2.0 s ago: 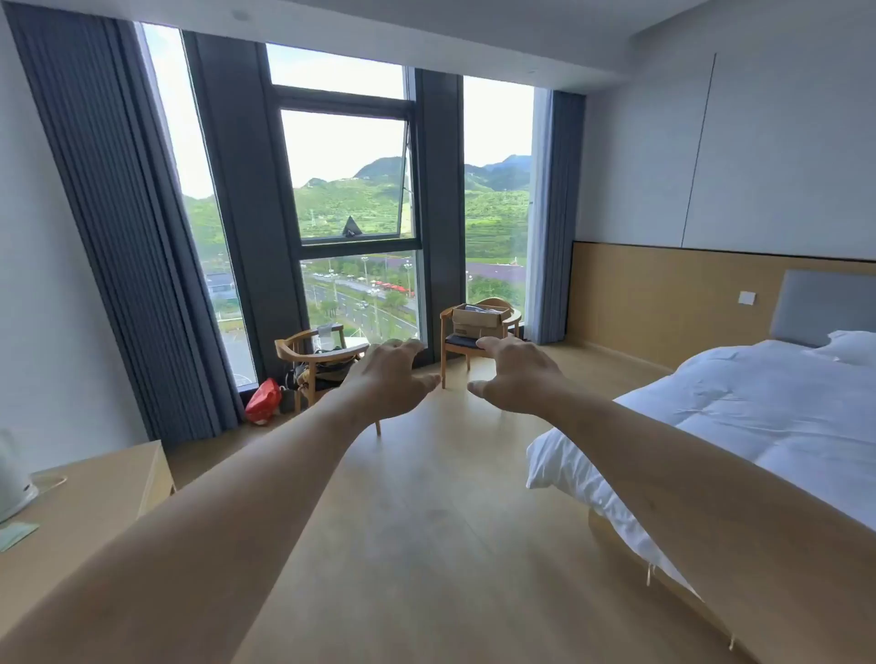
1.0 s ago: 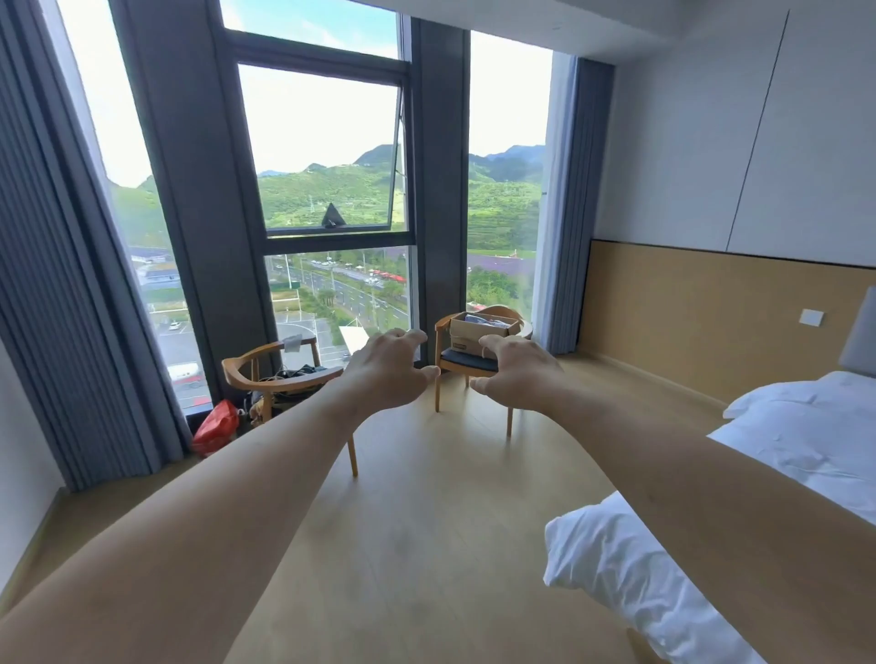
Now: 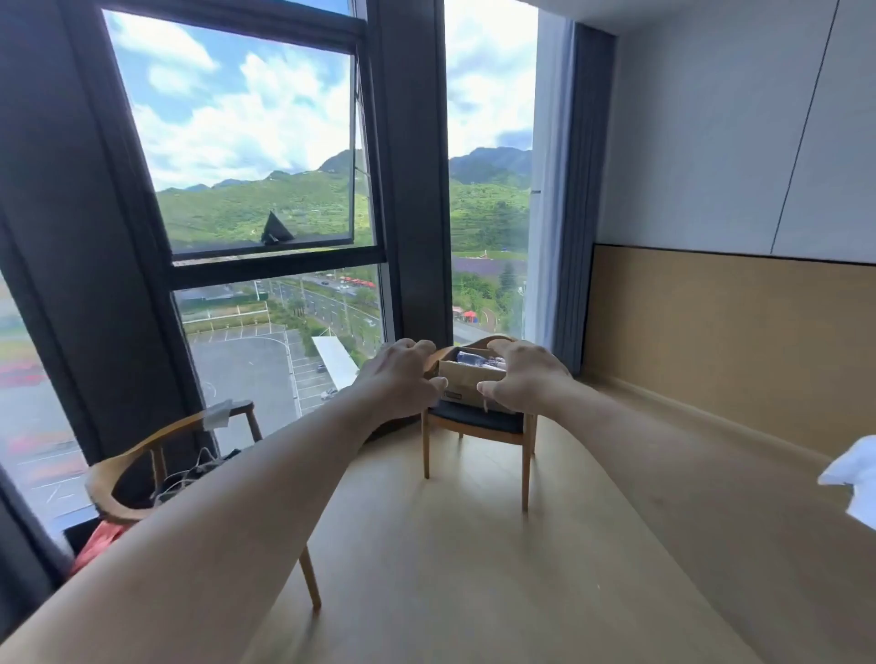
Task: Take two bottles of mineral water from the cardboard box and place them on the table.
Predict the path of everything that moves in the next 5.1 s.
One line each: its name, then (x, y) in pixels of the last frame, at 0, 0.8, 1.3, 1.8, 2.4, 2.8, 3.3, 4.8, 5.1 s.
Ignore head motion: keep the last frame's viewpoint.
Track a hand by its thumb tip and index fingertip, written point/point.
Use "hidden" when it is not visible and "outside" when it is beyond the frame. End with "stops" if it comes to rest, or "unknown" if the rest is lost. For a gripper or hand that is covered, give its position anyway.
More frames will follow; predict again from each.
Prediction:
blue-capped clear water bottle: hidden hidden hidden hidden hidden (470, 337) (472, 354) (451, 297) (434, 274)
blue-capped clear water bottle: hidden hidden hidden hidden hidden (470, 340) (469, 357) (463, 296) (452, 278)
left hand: (444, 377)/(432, 351) (444, 296)/(439, 282) (446, 285)/(443, 275) (465, 288)/(462, 281) (472, 316)/(471, 315) (467, 335)/(467, 336) (463, 352)/(467, 353) (462, 293)/(458, 301) (442, 275)/(438, 278)
right hand: (477, 386)/(485, 354) (454, 303)/(459, 281) (454, 288)/(461, 278) (470, 285)/(476, 278) (477, 316)/(482, 316) (473, 336)/(480, 338) (474, 353)/(484, 360) (459, 289)/(456, 297) (445, 277)/(447, 278)

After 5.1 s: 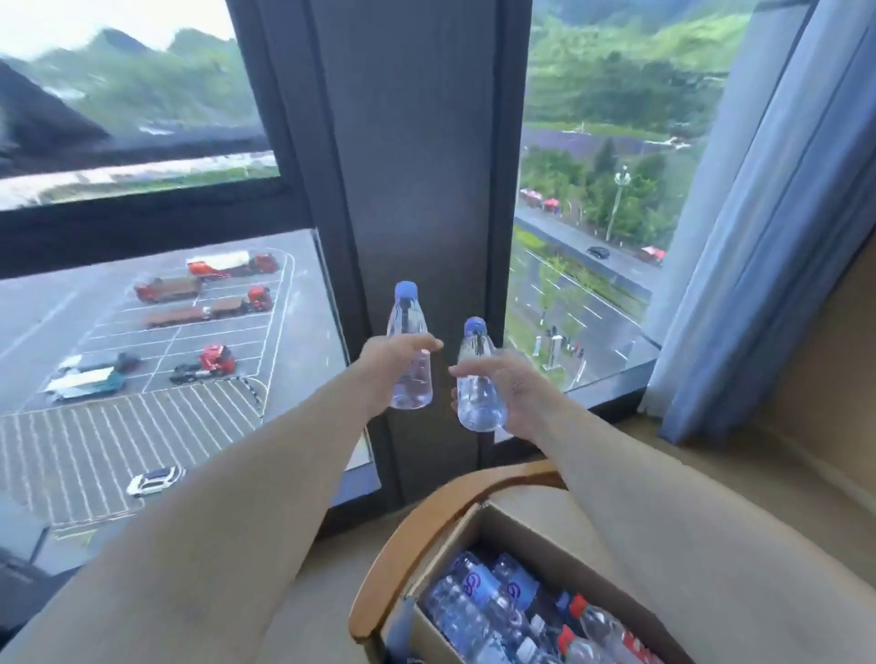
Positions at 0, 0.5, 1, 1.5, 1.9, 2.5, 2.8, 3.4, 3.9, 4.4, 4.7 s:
blue-capped clear water bottle: (408, 349) outside hidden hidden hidden hidden hidden hidden hidden hidden hidden
blue-capped clear water bottle: (479, 379) (173, 430) hidden hidden hidden hidden hidden hidden hidden hidden hidden
left hand: (445, 350)/(427, 355) (87, 429)/(65, 439) unknown
right hand: (448, 376)/(464, 361) (111, 451)/(120, 417) unknown

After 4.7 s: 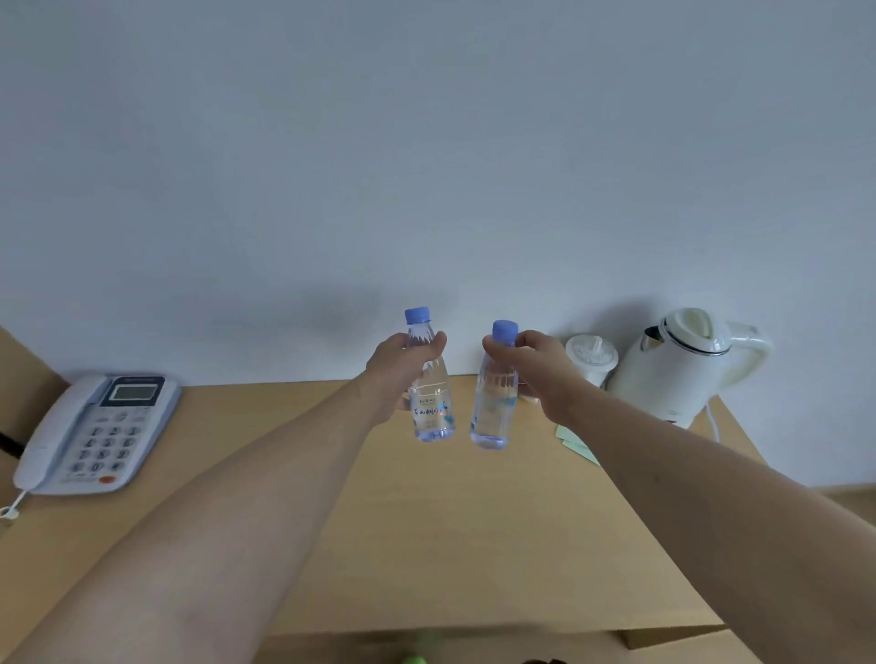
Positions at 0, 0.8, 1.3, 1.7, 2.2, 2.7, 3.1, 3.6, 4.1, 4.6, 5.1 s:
blue-capped clear water bottle: (427, 379) (459, 363) (464, 351) (468, 346) (469, 346) (468, 355) (468, 355) (468, 355) hidden hidden hidden
blue-capped clear water bottle: (497, 387) (493, 357) (497, 349) (497, 343) (497, 343) (499, 349) (499, 349) (499, 349) hidden hidden hidden
left hand: (446, 336)/(434, 350) (468, 351)/(454, 350) (475, 346)/(448, 339) (474, 342)/(450, 339) (473, 345)/(451, 337) (476, 307)/(461, 289) (592, 283)/(584, 253) outside unknown
right hand: (483, 342)/(497, 352) (505, 346)/(488, 335) (495, 339)/(495, 328) (497, 337)/(492, 322) (497, 338)/(494, 321) (502, 317)/(509, 284) (603, 312)/(633, 269) outside unknown

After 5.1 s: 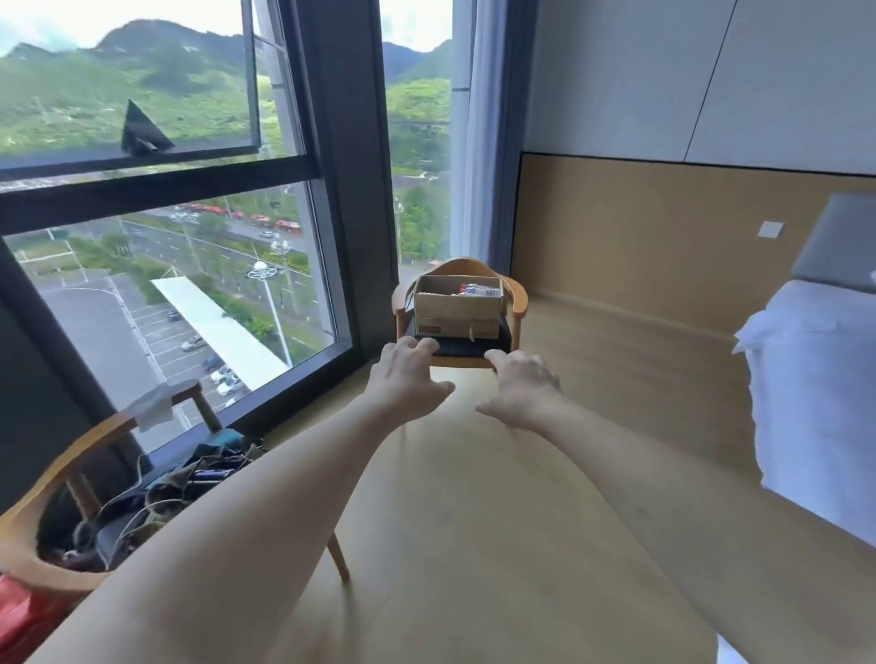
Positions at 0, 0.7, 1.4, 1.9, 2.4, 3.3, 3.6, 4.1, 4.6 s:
red-capped water bottle with red label: hidden (479, 294) (479, 294) (479, 294) (479, 294) (481, 288) (477, 285) (458, 291) (459, 251)
red-capped water bottle with red label: hidden (479, 289) (479, 289) (479, 289) (479, 289) (478, 289) (486, 280) (472, 288) (479, 252)
left hand: (454, 381)/(434, 343) (478, 279)/(468, 263) (454, 248)/(451, 238) (459, 257)/(456, 252) (470, 276)/(463, 277) (475, 282)/(469, 291) (475, 273)/(469, 286) (466, 282)/(461, 292) (469, 244)/(465, 248)
right hand: (474, 401)/(487, 362) (487, 287)/(496, 269) (464, 256)/(473, 244) (476, 267)/(479, 260) (483, 275)/(483, 274) (481, 287)/(478, 291) (481, 280)/(481, 281) (465, 282)/(471, 291) (466, 246)/(473, 256)

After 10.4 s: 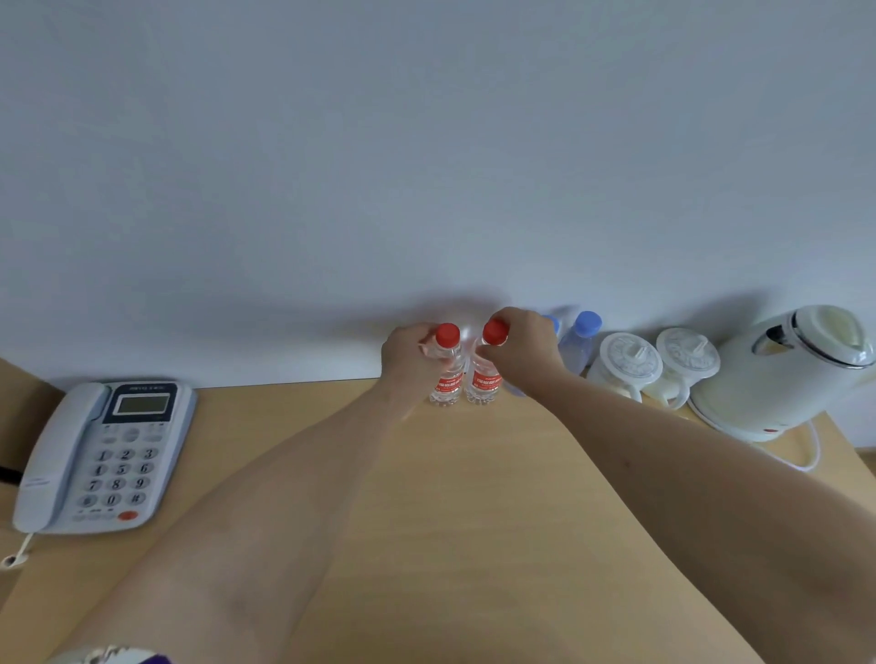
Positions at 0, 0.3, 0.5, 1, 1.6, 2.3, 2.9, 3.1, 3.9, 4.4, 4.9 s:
left hand: (455, 357)/(448, 331) (450, 356)/(445, 332) (451, 354)/(440, 334) (456, 343)/(448, 314) outside unknown
right hand: (484, 346)/(490, 333) (482, 344)/(490, 327) (481, 343)/(488, 324) (494, 339)/(512, 304) outside unknown

